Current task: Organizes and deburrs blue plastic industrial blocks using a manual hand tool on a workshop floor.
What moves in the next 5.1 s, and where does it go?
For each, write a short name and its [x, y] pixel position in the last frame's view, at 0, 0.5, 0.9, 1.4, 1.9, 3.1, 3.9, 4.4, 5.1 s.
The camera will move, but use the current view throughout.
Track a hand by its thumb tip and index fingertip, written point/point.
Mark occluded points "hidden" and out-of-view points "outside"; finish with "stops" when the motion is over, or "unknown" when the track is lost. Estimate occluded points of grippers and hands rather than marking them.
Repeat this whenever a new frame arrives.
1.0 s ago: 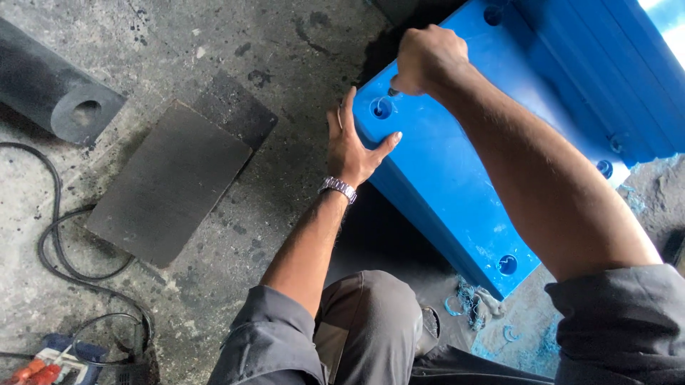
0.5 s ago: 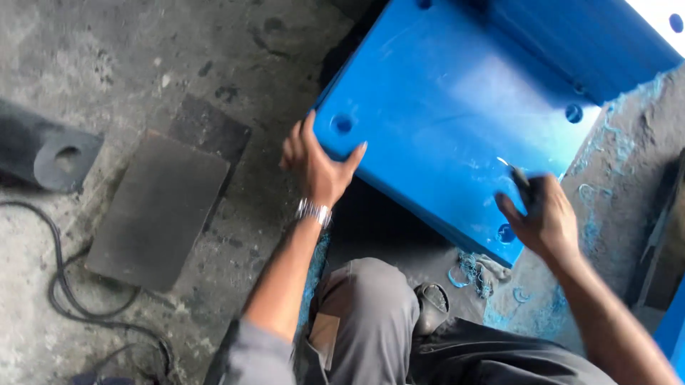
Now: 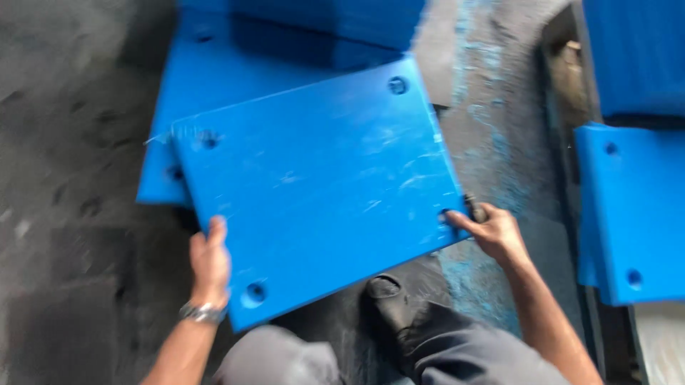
dark-handled deburring tool: [474, 209] [587, 334] outside [560, 256] [395, 182] [375, 172] [406, 44] [408, 60] [405, 49]
blue plastic plate with four holes: [321, 190] [465, 212] outside [502, 154] stops
left hand: [217, 219]/[230, 234] [295, 204]/[296, 189] [535, 196]/[514, 195] [539, 212]/[527, 201] [361, 216]/[363, 139] [362, 221]/[364, 142] [386, 162]/[371, 119] stops
right hand: [451, 216]/[474, 228] [560, 327]/[557, 320] outside [553, 253]/[554, 254] [395, 185]/[394, 173] [378, 176]/[393, 173] [416, 43]/[426, 40] [405, 58]/[425, 55] [412, 44]/[431, 20]

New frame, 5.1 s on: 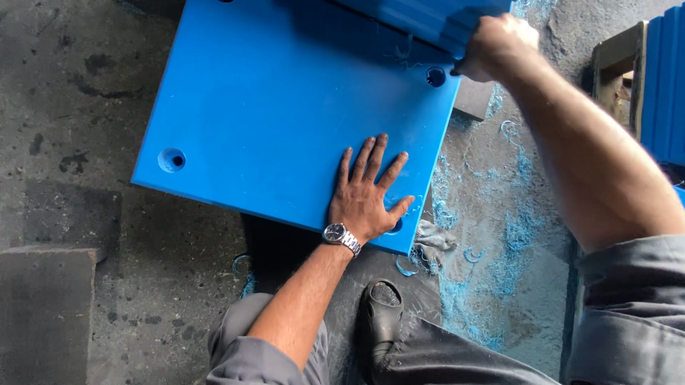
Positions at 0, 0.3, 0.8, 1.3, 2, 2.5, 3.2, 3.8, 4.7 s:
dark-handled deburring tool: [457, 71] [403, 63] outside outside outside outside [169, 133] [181, 140] [188, 149]
left hand: [411, 200]/[405, 152] [300, 132]/[272, 97] [188, 116]/[136, 100] [195, 117]/[143, 100] [196, 122]/[147, 103] [193, 121]/[141, 103] [195, 158]/[108, 153] [201, 170]/[110, 171] [200, 171]/[118, 168]
right hand: [467, 67]/[494, 44] [411, 57]/[412, 46] [253, 21]/outside outside outside outside [167, 143]/[162, 121] [175, 146]/[204, 127] [186, 137]/[191, 117]

